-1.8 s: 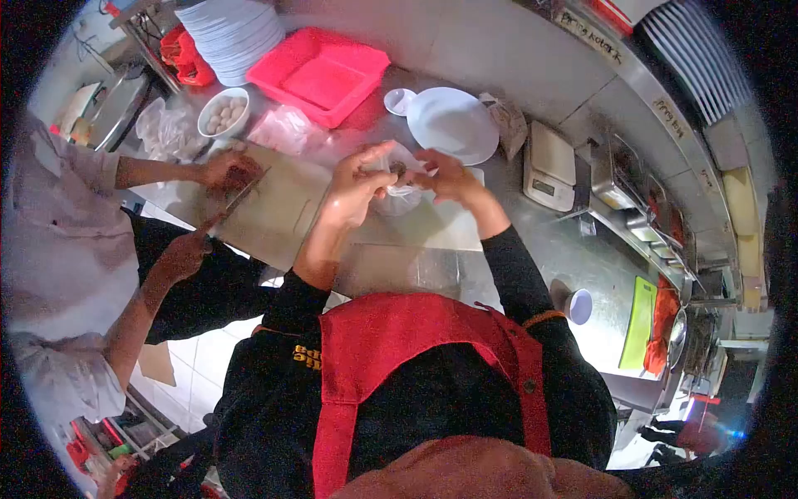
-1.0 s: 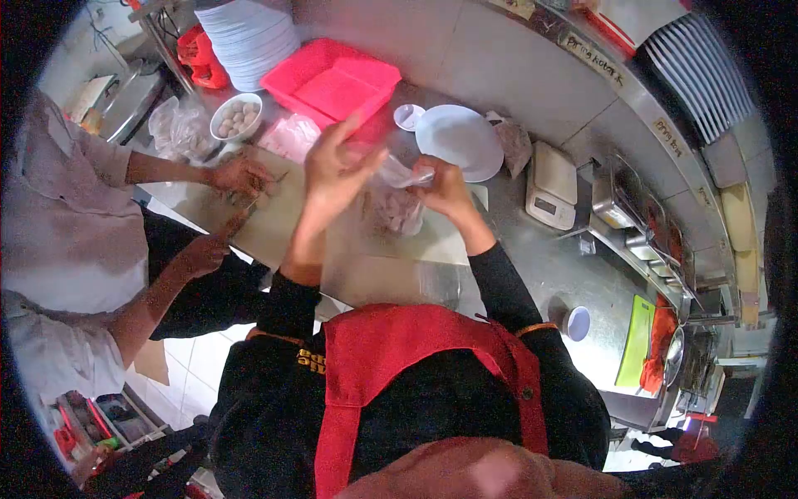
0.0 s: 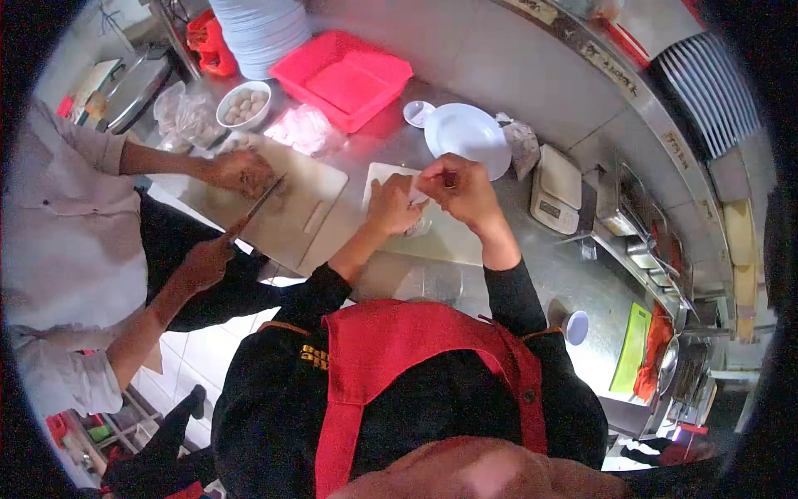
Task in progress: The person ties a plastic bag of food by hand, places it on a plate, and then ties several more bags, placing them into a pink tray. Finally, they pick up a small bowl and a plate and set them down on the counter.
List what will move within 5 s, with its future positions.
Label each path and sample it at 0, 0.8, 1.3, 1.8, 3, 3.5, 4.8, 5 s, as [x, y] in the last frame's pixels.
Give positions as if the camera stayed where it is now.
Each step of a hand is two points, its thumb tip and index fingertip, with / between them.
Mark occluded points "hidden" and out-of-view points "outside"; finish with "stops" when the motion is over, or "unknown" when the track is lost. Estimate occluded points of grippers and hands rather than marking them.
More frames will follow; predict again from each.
clear plastic bag of sliced meatballs: [415, 217] [409, 221] [427, 223] [609, 199] [429, 219] [424, 215] stops
left hand: [421, 206]/[412, 184] [426, 199]/[421, 178] [439, 207]/[435, 199] [570, 177]/[588, 178] [422, 188]/[427, 182] [410, 186]/[408, 179] [433, 190]/[429, 193] [428, 184]/[429, 183]
right hand: [421, 184]/[426, 178] [420, 206]/[407, 179] [460, 191]/[465, 209] [548, 186]/[543, 210] [433, 178]/[432, 172] [431, 196]/[435, 179] [438, 174]/[440, 172] [436, 189]/[438, 183]

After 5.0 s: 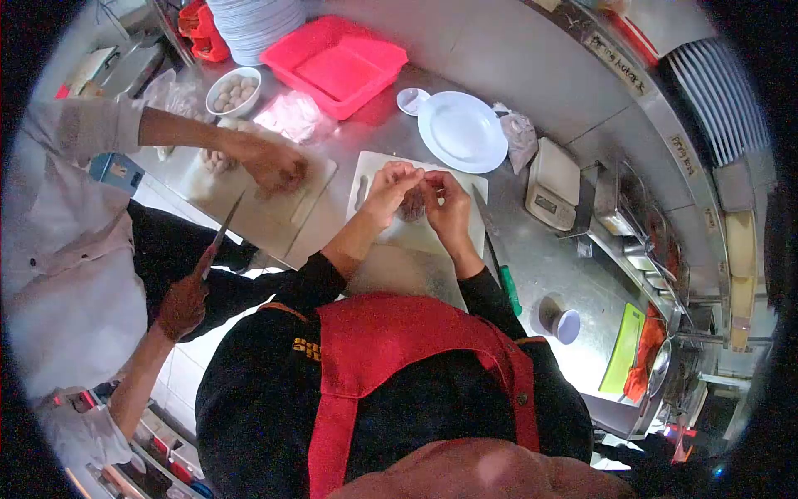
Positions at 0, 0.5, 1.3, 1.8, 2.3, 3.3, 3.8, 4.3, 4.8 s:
clear plastic bag of sliced meatballs: [411, 202] [411, 203] [426, 204] [419, 198] [425, 201] [455, 128] [461, 116] [459, 106] [446, 108]
clear plastic bag of sliced meatballs: [519, 137] [519, 137] [519, 137] [519, 137] [519, 137] [516, 127] [536, 135] [477, 127] [480, 125]
left hand: [418, 175]/[419, 174] [419, 181]/[421, 174] [421, 181]/[428, 177] [429, 173]/[426, 169] [432, 186]/[437, 177] [455, 91]/[448, 97] [465, 80]/[456, 85] [455, 83]/[448, 81] [282, 51]/[271, 44]
right hand: [425, 181]/[428, 175] [429, 180]/[426, 176] [438, 174]/[435, 176] [440, 178]/[440, 175] [437, 168]/[442, 166] [500, 128]/[521, 116] [540, 117]/[558, 119] [457, 118]/[490, 105] [483, 171]/[502, 156]

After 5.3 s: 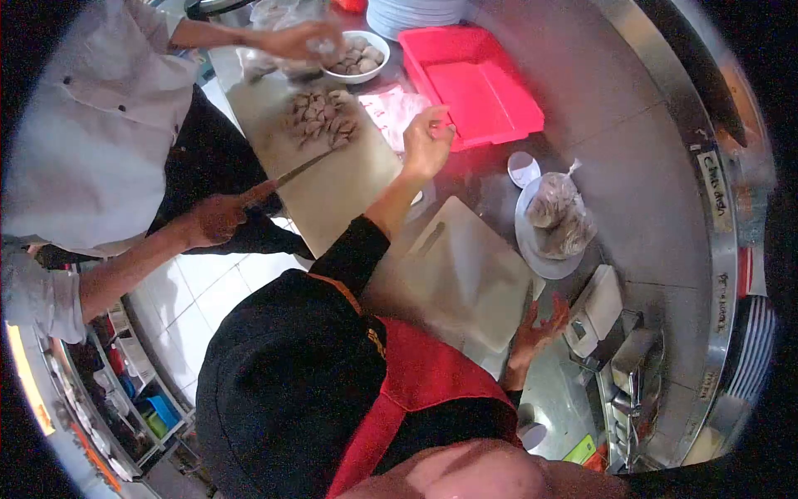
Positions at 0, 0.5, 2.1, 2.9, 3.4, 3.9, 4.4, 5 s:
clear plastic bag of sliced meatballs: [297, 52] [297, 52] hidden [303, 41] [363, 3] [483, 290] [486, 292] [489, 292]
left hand: [449, 127]/[440, 106] [396, 93]/[357, 83] [354, 31]/[345, 30] [300, 11]/[290, 19] outside [500, 259]/[497, 251] [480, 318]/[509, 255] [494, 298]/[498, 271]
right hand: [536, 304]/[558, 300] [528, 310]/[553, 305] [525, 340]/[541, 332] [520, 315]/[530, 308] [521, 294]/[536, 283] [499, 286]/[519, 278] [523, 308]/[527, 304] [515, 303]/[536, 281]

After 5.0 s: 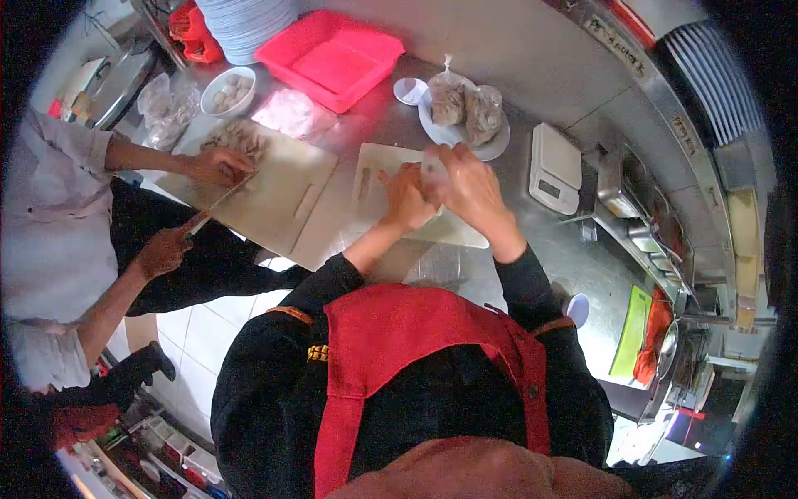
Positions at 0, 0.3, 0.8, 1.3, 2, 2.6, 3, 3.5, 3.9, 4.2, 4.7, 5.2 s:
clear plastic bag of sliced meatballs: [426, 190] [426, 184] [433, 196] [441, 205] [567, 177] [494, 214] [433, 209] stops
left hand: [440, 197]/[429, 173] [434, 195]/[423, 172] [427, 199]/[432, 181] [448, 206]/[457, 195] [542, 177]/[552, 178] [480, 185]/[491, 178] [425, 187]/[434, 178] [431, 174]/[434, 175] [430, 180]/[433, 180] [438, 187]/[436, 176] [446, 188]/[443, 188] [440, 188]/[443, 180]
right hand: [440, 175]/[442, 145] [448, 169]/[461, 143] [456, 207]/[461, 189] [462, 230]/[467, 221] [562, 221]/[549, 240] [497, 191]/[494, 186] [442, 180]/[440, 180] [445, 186]/[451, 171] [442, 190]/[442, 181] [452, 188]/[451, 184] stops

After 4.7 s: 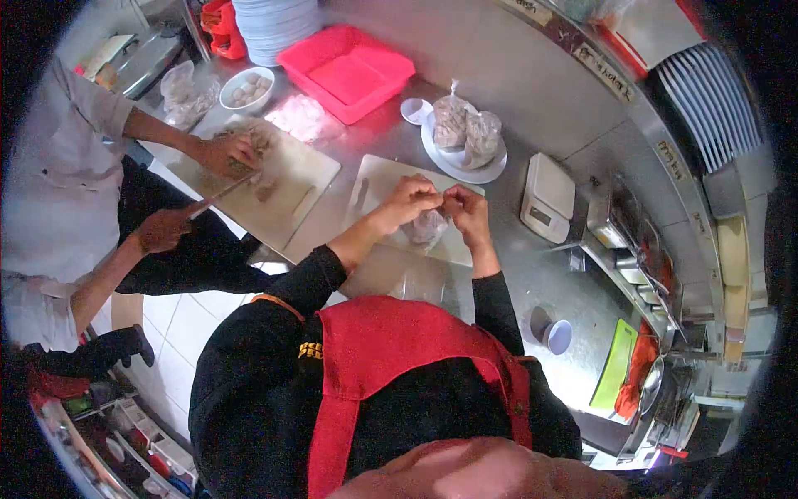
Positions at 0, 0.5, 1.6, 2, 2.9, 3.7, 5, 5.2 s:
clear plastic bag of sliced meatballs: [426, 225] [423, 224] [427, 226] [430, 220] [457, 143] stops
clear plastic bag of sliced meatballs: [188, 99] [188, 99] [188, 99] [188, 99] [188, 99] [188, 99] [197, 83] [196, 52]
left hand: [437, 201]/[435, 201] [432, 201]/[436, 195] [450, 206]/[446, 198] [444, 190]/[434, 198] [470, 117]/[456, 109] [315, 43]/[298, 31] [174, 69]/[172, 75] [167, 26]/[168, 25]
right hand: [446, 197]/[446, 197] [445, 202]/[445, 194] [450, 199]/[452, 198] [530, 193]/[532, 194] [481, 243]/[483, 240] [449, 231]/[448, 229] [436, 217]/[435, 216] [440, 219]/[439, 216]

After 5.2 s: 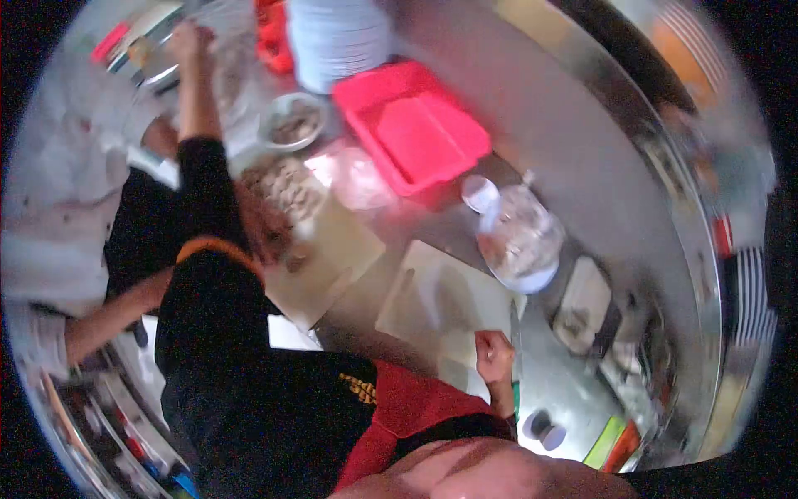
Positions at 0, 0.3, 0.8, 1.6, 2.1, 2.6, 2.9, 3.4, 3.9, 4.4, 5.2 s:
clear plastic bag of sliced meatballs: [231, 69] [292, 169] [506, 450] [494, 446] [528, 447] [531, 435] [531, 439] [477, 379] [504, 404] [517, 407] [504, 388]
left hand: [198, 23]/[201, 21] [367, 129]/[366, 133] [513, 330]/[499, 333] [512, 350]/[504, 348] [511, 318]/[501, 316] [521, 348]/[513, 344] [512, 359]/[532, 315] [438, 333]/[449, 322] [498, 378]/[503, 363] [508, 375]/[517, 357] [511, 367]/[515, 360]
right hand: [482, 338]/[481, 334] [502, 365]/[513, 355] [481, 426]/[516, 407] [475, 414]/[488, 403] [527, 430]/[554, 416] [510, 407]/[522, 405] [508, 399]/[519, 395] [485, 413]/[510, 397] [511, 391]/[523, 384] [522, 386]/[531, 378] [528, 376]/[522, 380]

